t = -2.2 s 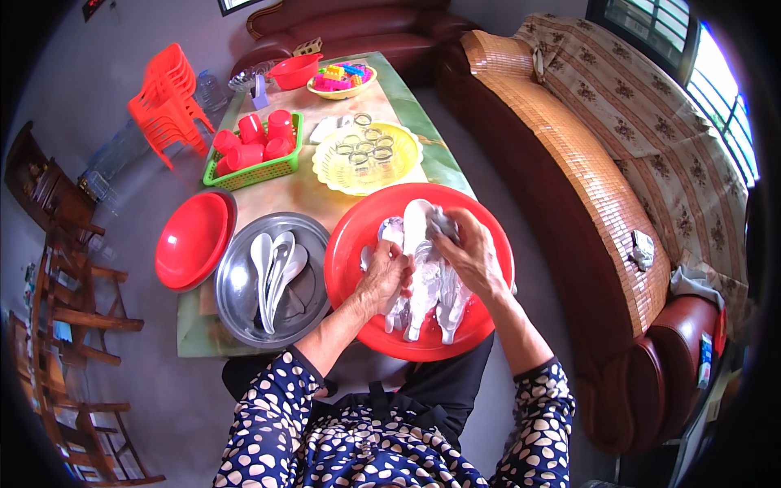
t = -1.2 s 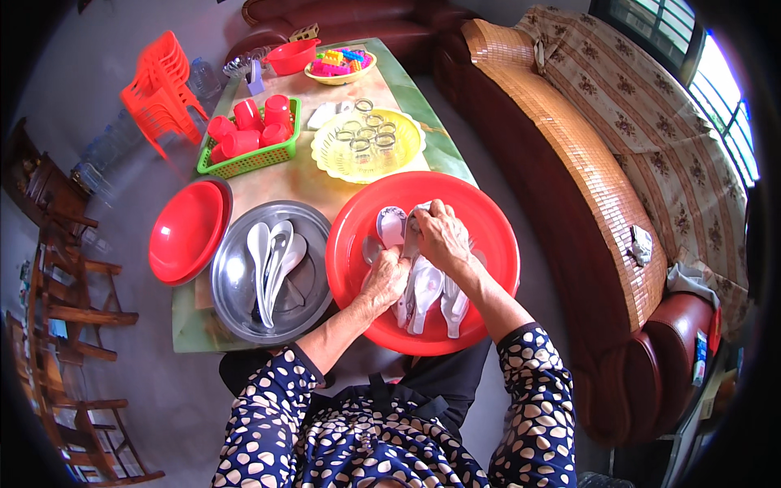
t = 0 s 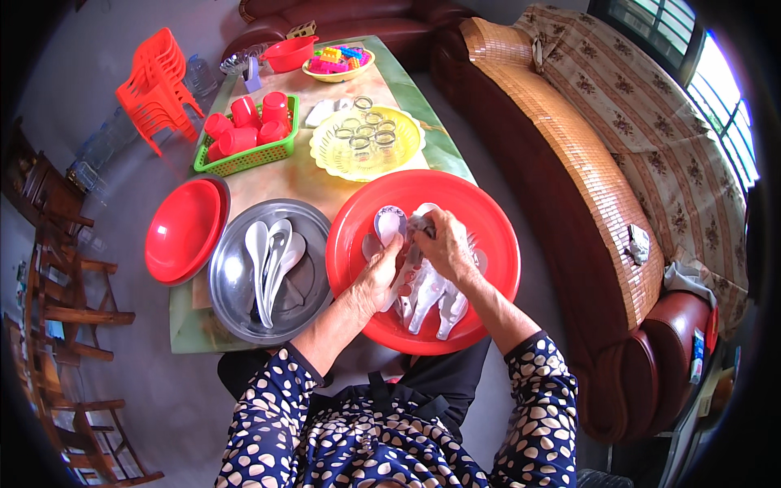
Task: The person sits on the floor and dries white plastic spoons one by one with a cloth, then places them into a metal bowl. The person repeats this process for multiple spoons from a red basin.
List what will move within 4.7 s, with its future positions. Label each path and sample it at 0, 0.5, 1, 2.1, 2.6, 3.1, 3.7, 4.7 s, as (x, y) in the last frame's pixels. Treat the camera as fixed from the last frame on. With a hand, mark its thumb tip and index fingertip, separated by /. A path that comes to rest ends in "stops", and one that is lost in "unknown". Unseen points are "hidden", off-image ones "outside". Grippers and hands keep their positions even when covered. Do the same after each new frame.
grey cloth: (421, 226) (433, 234) (411, 217) (415, 278) (439, 220) (446, 193) (419, 194) (400, 279)
long plain white spoon: (410, 244) (398, 238) (395, 255) (403, 228) (402, 235) (404, 228) (396, 235) (380, 226)
left hand: (399, 237)/(418, 246) (402, 244)/(400, 238) (413, 252)/(415, 240) (399, 231)/(406, 225) (396, 228)/(389, 211) (416, 237)/(397, 204) (379, 213)/(405, 229) (352, 210)/(386, 211)
right hand: (419, 233)/(426, 224) (436, 246)/(437, 233) (408, 214)/(406, 199) (424, 280)/(428, 265) (431, 234)/(435, 202) (440, 195)/(443, 189) (415, 204)/(422, 180) (401, 290)/(399, 272)

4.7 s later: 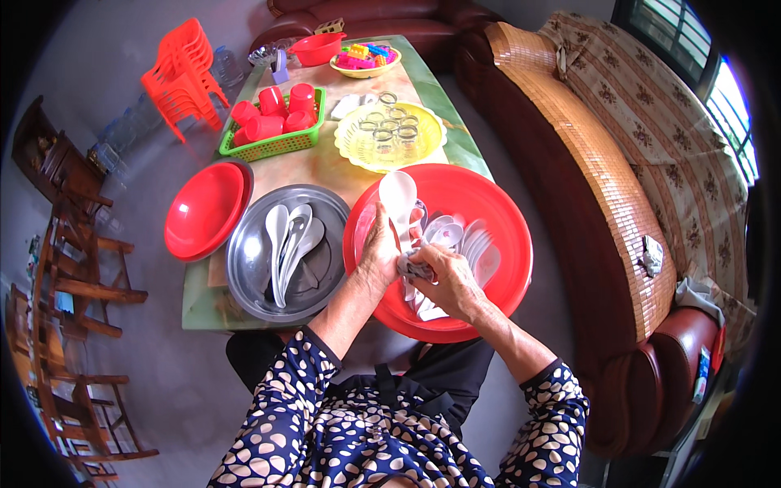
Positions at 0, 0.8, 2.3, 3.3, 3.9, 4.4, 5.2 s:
grey cloth: (416, 268) (475, 198) (440, 282) (443, 265) (428, 199) (419, 231) (427, 247)
long plain white spoon: (400, 217) (443, 211) (254, 234) (258, 256) stops
long white spoon with blue pattern: (419, 216) (419, 216) (419, 216) (412, 226) (404, 240) (407, 238) (410, 235)
left hand: (373, 200)/(407, 203) (447, 225)/(451, 241) (250, 270)/(247, 264) (420, 250)/(398, 227) (409, 242)/(411, 234) (408, 245)/(412, 241) (406, 225)/(413, 244)
right hand: (416, 280)/(416, 261) (468, 189)/(474, 208) (439, 291)/(434, 276) (451, 278)/(439, 265) (427, 205)/(433, 184) (418, 239)/(415, 226) (426, 243)/(432, 241)

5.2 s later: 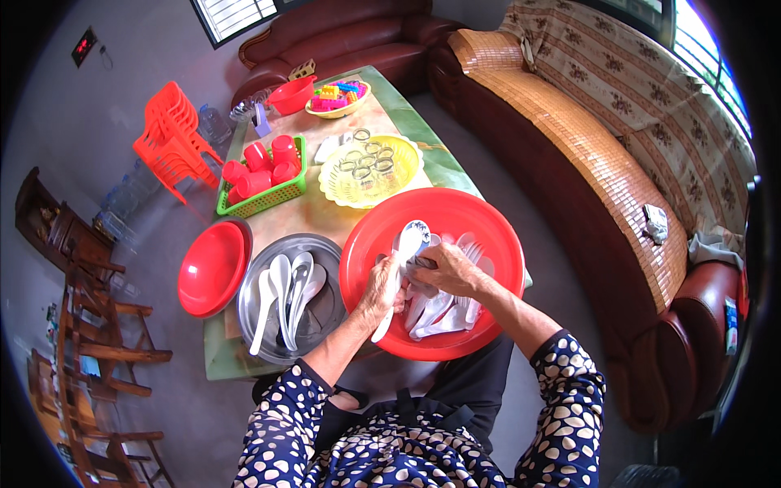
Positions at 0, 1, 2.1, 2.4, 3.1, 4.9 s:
grey cloth: (421, 271) (414, 236) (437, 259) (408, 221) (411, 208) (431, 277)
long white spoon with blue pattern: (402, 262) (404, 251) (405, 242) (400, 247) (410, 247) (398, 214)
left hand: (396, 254)/(406, 270) (391, 234)/(414, 253) (395, 235)/(411, 244) (390, 229)/(417, 250) (401, 232)/(423, 255) (374, 211)/(406, 198)
right hand: (419, 267)/(425, 264) (412, 246)/(414, 245) (439, 273)/(439, 256) (416, 229)/(414, 204) (419, 214)/(415, 194) (419, 296)/(427, 264)

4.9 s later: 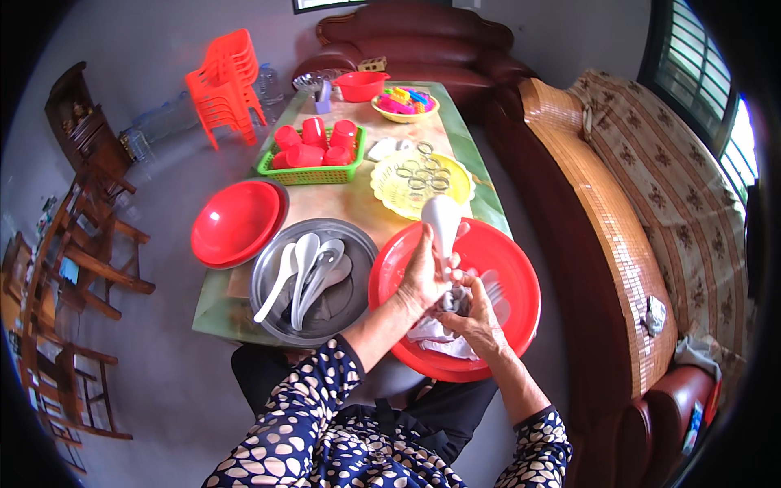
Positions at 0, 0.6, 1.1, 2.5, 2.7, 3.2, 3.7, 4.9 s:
grey cloth: (455, 301) (461, 316) (471, 310) (479, 283) (484, 282) (483, 294) (474, 298) (479, 269)
long white spoon with blue pattern: (443, 234) (446, 223) (328, 244) (286, 286) stops
short white soup spoon: hidden hidden hidden (442, 319) (442, 309) (440, 300) (438, 278) (443, 275)
left hand: (423, 223)/(453, 221) (456, 253)/(463, 256) (317, 272)/(316, 261) (427, 330)/(421, 322) (424, 320)/(418, 311) (421, 318)/(425, 310) (438, 282)/(441, 281) (434, 275)/(440, 272)
right hand: (440, 316)/(454, 288) (451, 329)/(455, 309) (460, 322)/(468, 302) (475, 295)/(477, 282) (485, 290)/(493, 275) (480, 303)/(483, 290) (473, 309)/(476, 292) (480, 279)/(477, 266)

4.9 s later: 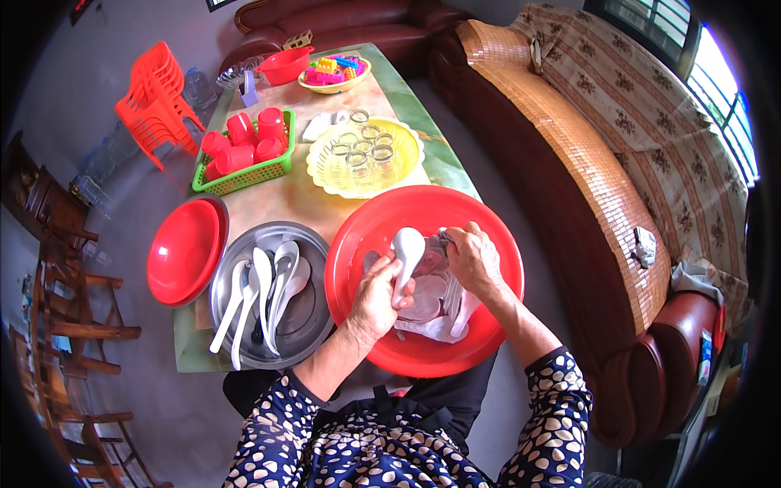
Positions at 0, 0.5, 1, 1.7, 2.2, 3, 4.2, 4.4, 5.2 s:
grey cloth: (447, 239) (413, 257) (394, 273) (392, 263) (411, 303) (401, 284) (406, 247) (405, 244) (434, 291)
short white soup spoon: (406, 256) (399, 252) (393, 248) (396, 249) (385, 259) (384, 254) (397, 252) (398, 251) (422, 256)
left hand: (396, 259)/(402, 253) (380, 248)/(401, 258) (374, 247)/(414, 253) (374, 240)/(414, 246) (369, 242)/(398, 247) (371, 242)/(391, 240) (409, 259)/(408, 249) (404, 251)/(408, 246) (419, 263)/(418, 243)
right hand: (449, 249)/(444, 236) (413, 265)/(420, 240) (395, 285)/(394, 270) (394, 272)/(397, 262) (424, 305)/(419, 291) (404, 292)/(407, 283) (414, 265)/(406, 252) (413, 260)/(406, 248) (434, 295)/(434, 276)

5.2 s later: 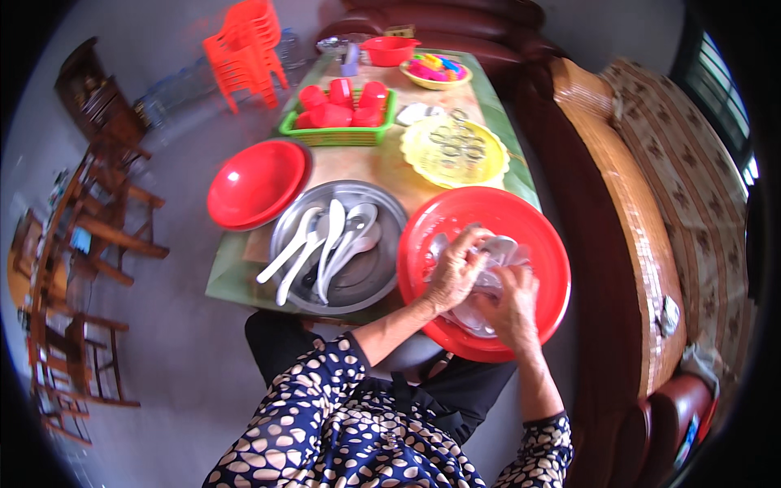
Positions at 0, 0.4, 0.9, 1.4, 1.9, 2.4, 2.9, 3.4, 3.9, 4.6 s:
grey cloth: (491, 287) (510, 275) (486, 283) (493, 284) (492, 296) (508, 283) (494, 244) (483, 243) (461, 288) (478, 254)
short white soup spoon: (491, 251) (499, 251) (359, 252) (364, 271) (354, 272) stops
short white soup spoon: hidden hidden hidden hidden hidden (464, 286) (479, 251) (471, 246) stops
left hand: (485, 257)/(491, 239) (493, 269)/(485, 257) (353, 264)/(345, 272) (358, 277)/(344, 285) (436, 278)/(440, 269) (455, 293)/(464, 277) (474, 273)/(478, 265) (463, 238)/(470, 270) (453, 234)/(463, 249) (468, 249)/(470, 273)
right hand: (489, 291)/(495, 273) (510, 248)/(504, 267) (480, 266)/(475, 264) (490, 272)/(486, 269) (494, 312)/(486, 297) (508, 296)/(506, 281) (495, 259)/(506, 232) (484, 251)/(492, 233) (461, 297)/(464, 288) (485, 257)/(485, 237)

